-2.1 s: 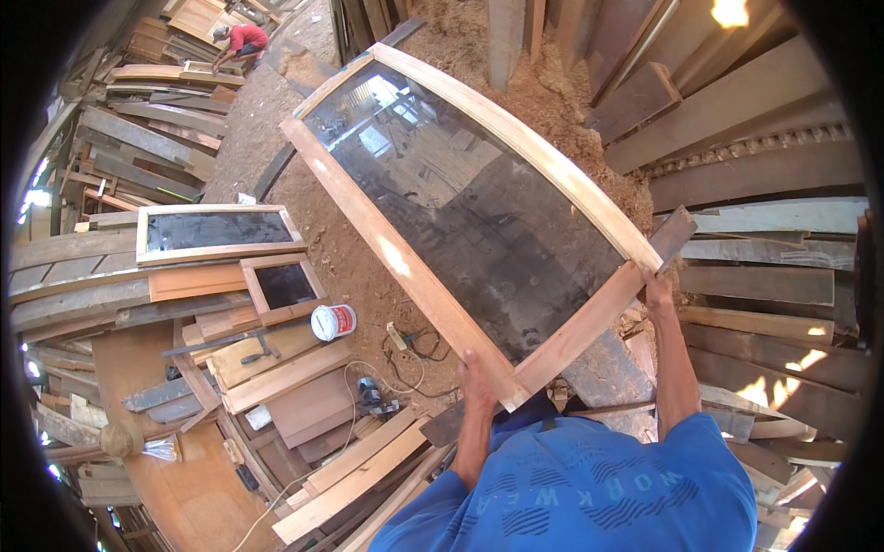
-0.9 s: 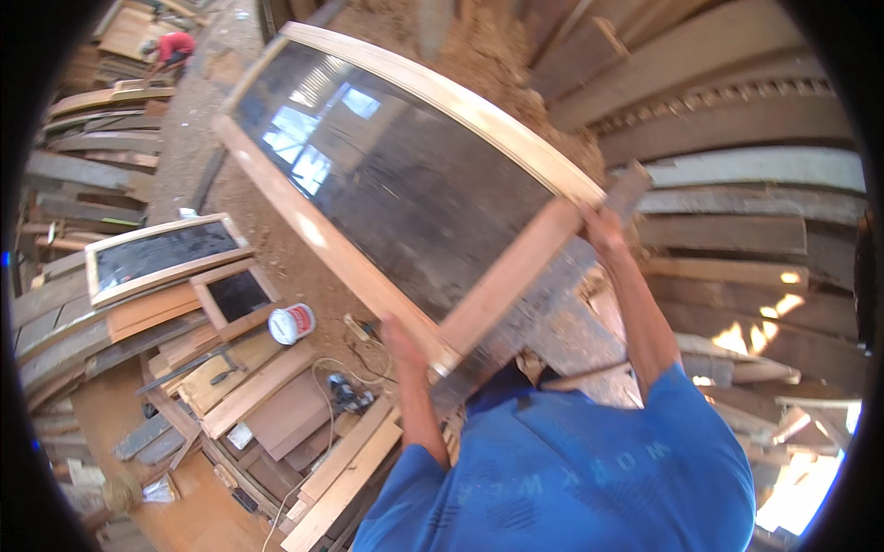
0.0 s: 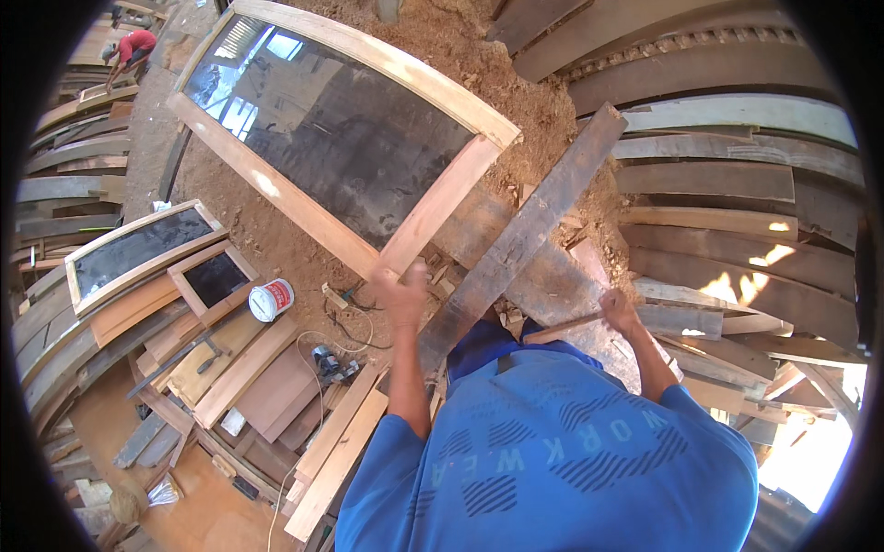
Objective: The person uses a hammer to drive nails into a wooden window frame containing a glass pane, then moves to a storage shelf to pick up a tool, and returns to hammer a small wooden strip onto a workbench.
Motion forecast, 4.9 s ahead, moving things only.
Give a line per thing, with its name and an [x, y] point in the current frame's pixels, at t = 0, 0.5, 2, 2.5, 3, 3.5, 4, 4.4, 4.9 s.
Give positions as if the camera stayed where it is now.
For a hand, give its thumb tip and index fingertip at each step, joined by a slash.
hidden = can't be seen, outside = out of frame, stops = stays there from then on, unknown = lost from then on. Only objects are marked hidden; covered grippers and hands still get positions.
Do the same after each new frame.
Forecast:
large wooden window frame with glass pane: [331, 131] [363, 163] stops
hammer with wooden handle: [566, 326] [567, 340] [598, 279] [549, 294] [545, 280] [551, 283] [544, 290] stops
dark weathered wooden plank: [514, 248] [514, 243] [505, 252] [506, 249] [505, 249] [503, 255] [505, 265] [503, 253] [504, 253]
left hand: [419, 268]/[381, 259] [499, 279]/[472, 243] [503, 277]/[474, 240] [504, 275]/[476, 240] [504, 274]/[478, 241] [502, 274]/[476, 242] [501, 275]/[475, 243] [503, 276]/[476, 240] [500, 275]/[472, 237]
right hand: [600, 296]/[603, 299] [585, 307]/[591, 306] [569, 290]/[571, 261] [559, 282]/[564, 264] [556, 282]/[564, 275] [563, 293]/[571, 274] [559, 297]/[567, 276] [555, 292]/[562, 282] [558, 287]/[565, 270]

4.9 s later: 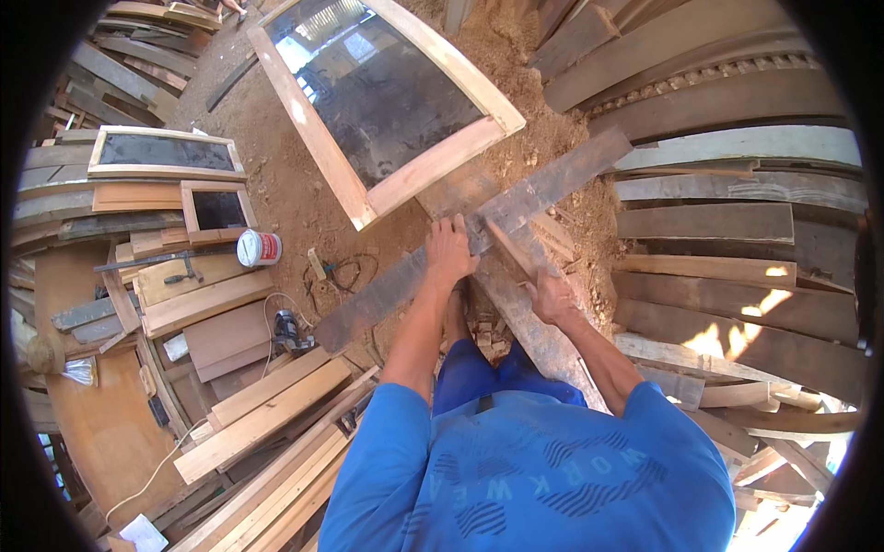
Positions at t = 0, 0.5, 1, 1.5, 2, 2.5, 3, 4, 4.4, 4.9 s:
hammer with wooden handle: [507, 248] [545, 258] [533, 269] [522, 274] [489, 296] [497, 274] [495, 264] [544, 255] [555, 270] [529, 245]
left hand: [473, 257]/[455, 212] [428, 250]/[408, 241] [423, 248]/[411, 260] [422, 247]/[410, 259] [422, 247]/[413, 256] [423, 246]/[415, 258] [422, 245]/[414, 256] [431, 240]/[422, 248] stops
right hand: [528, 279]/[539, 265] [566, 292]/[574, 280] [565, 278]/[569, 265] [564, 279]/[571, 268] [524, 308]/[532, 296] [529, 291]/[541, 278] [525, 288]/[537, 279] [543, 285]/[554, 271] [543, 285]/[553, 272] [540, 278]/[554, 275]

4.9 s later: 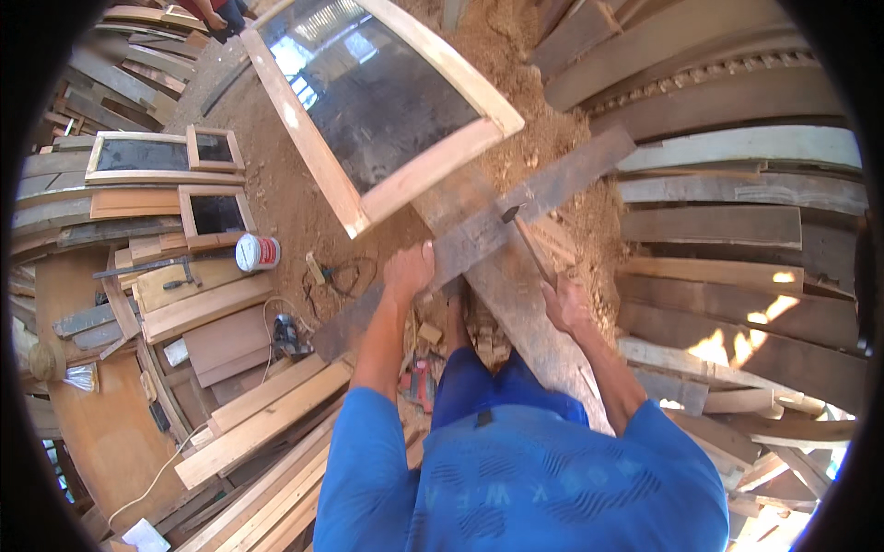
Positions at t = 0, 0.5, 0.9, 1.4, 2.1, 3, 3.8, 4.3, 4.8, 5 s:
hammer with wooden handle: [530, 248] [533, 229] [524, 247] [526, 285] [490, 256] [498, 241] [540, 247] [542, 315] stops
dark weathered wooden plank: [477, 237] [475, 234] [473, 236] [470, 239] [469, 240] [469, 238] [473, 236] [596, 165] stops
left hand: [428, 246]/[420, 253] [428, 248]/[420, 257] [430, 242]/[421, 251] [420, 248]/[413, 259] [420, 245]/[412, 256] [421, 250]/[414, 261] [422, 243]/[414, 255] [356, 231]/[351, 243] [346, 199]/[364, 208] [342, 194]/[356, 201]
right hand: [542, 283]/[556, 280] [544, 279]/[560, 278] [538, 294]/[551, 287] [511, 304]/[523, 284] [508, 298]/[521, 291] [521, 284]/[531, 276] [550, 298]/[567, 289] [570, 307]/[586, 293] [523, 139]/[531, 143] [524, 129]/[524, 133]

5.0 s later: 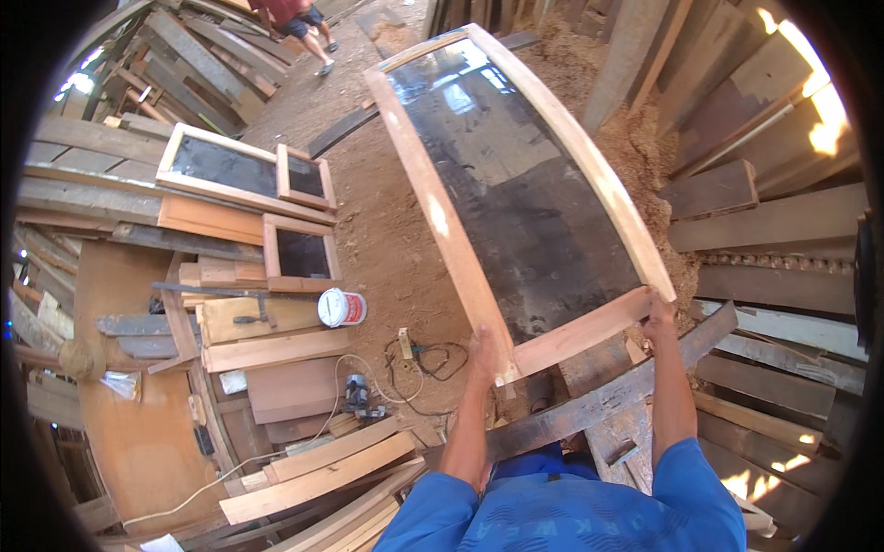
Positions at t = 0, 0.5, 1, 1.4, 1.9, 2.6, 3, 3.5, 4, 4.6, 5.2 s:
large wooden window frame with glass pane: [514, 190] [513, 216] [520, 233] [522, 235] [525, 246] [513, 255] [519, 240] [524, 251] [516, 251] [520, 269] [522, 268]
left hand: [480, 326]/[485, 326] [480, 368]/[485, 364] [494, 402]/[500, 400] [492, 403]/[498, 398] [499, 403]/[489, 416] [473, 376]/[481, 376] [465, 347]/[472, 346] [471, 374]/[481, 371] [466, 365]/[463, 366] [468, 381]/[478, 375] [474, 368]/[468, 372]
right hand: [652, 285]/[648, 284] [658, 324]/[656, 320] [664, 357]/[663, 354] [661, 361]/[660, 356] [662, 359]/[660, 357] [663, 367]/[658, 374] [664, 361]/[662, 364] [668, 376]/[665, 381] [678, 367]/[687, 362] [668, 370]/[678, 364] [673, 364]/[681, 362]

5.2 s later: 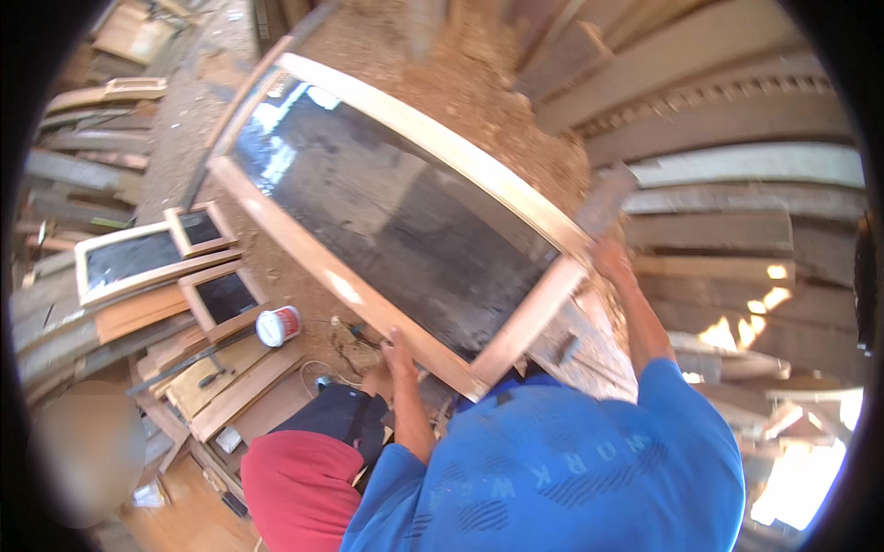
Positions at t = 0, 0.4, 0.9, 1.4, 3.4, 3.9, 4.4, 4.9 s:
large wooden window frame with glass pane: [398, 217] [376, 210] [383, 224] [397, 232] [390, 225] [409, 256] stops
left hand: [392, 326]/[394, 331] [361, 298]/[363, 304] [387, 317]/[371, 327] [483, 375]/[436, 371] [479, 366]/[438, 364] [479, 404]/[466, 396] unknown
right hand: [585, 248]/[595, 243] [551, 211]/[559, 199] [545, 204]/[557, 194] [570, 242]/[579, 216] [592, 240]/[598, 230] [554, 371]/[554, 334] [554, 363]/[551, 327] [553, 362]/[548, 328]

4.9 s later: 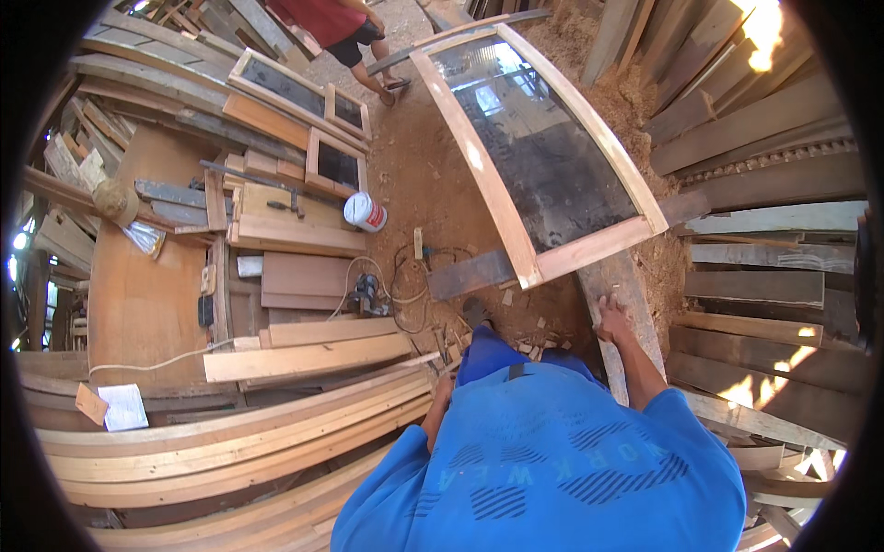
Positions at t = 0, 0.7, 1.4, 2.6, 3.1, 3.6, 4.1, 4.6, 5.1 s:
large wooden window frame with glass pane: [539, 141] [512, 124] [511, 114] [522, 117] [516, 115] [512, 113] [501, 104] [486, 78] [493, 82]
right hand: [592, 330]/[601, 296] [576, 284]/[577, 290] [558, 277]/[581, 303] [562, 288]/[554, 300] [560, 302]/[558, 308] [562, 314]/[565, 314] [557, 299]/[563, 314] [541, 311]/[553, 338] [541, 311]/[549, 343]

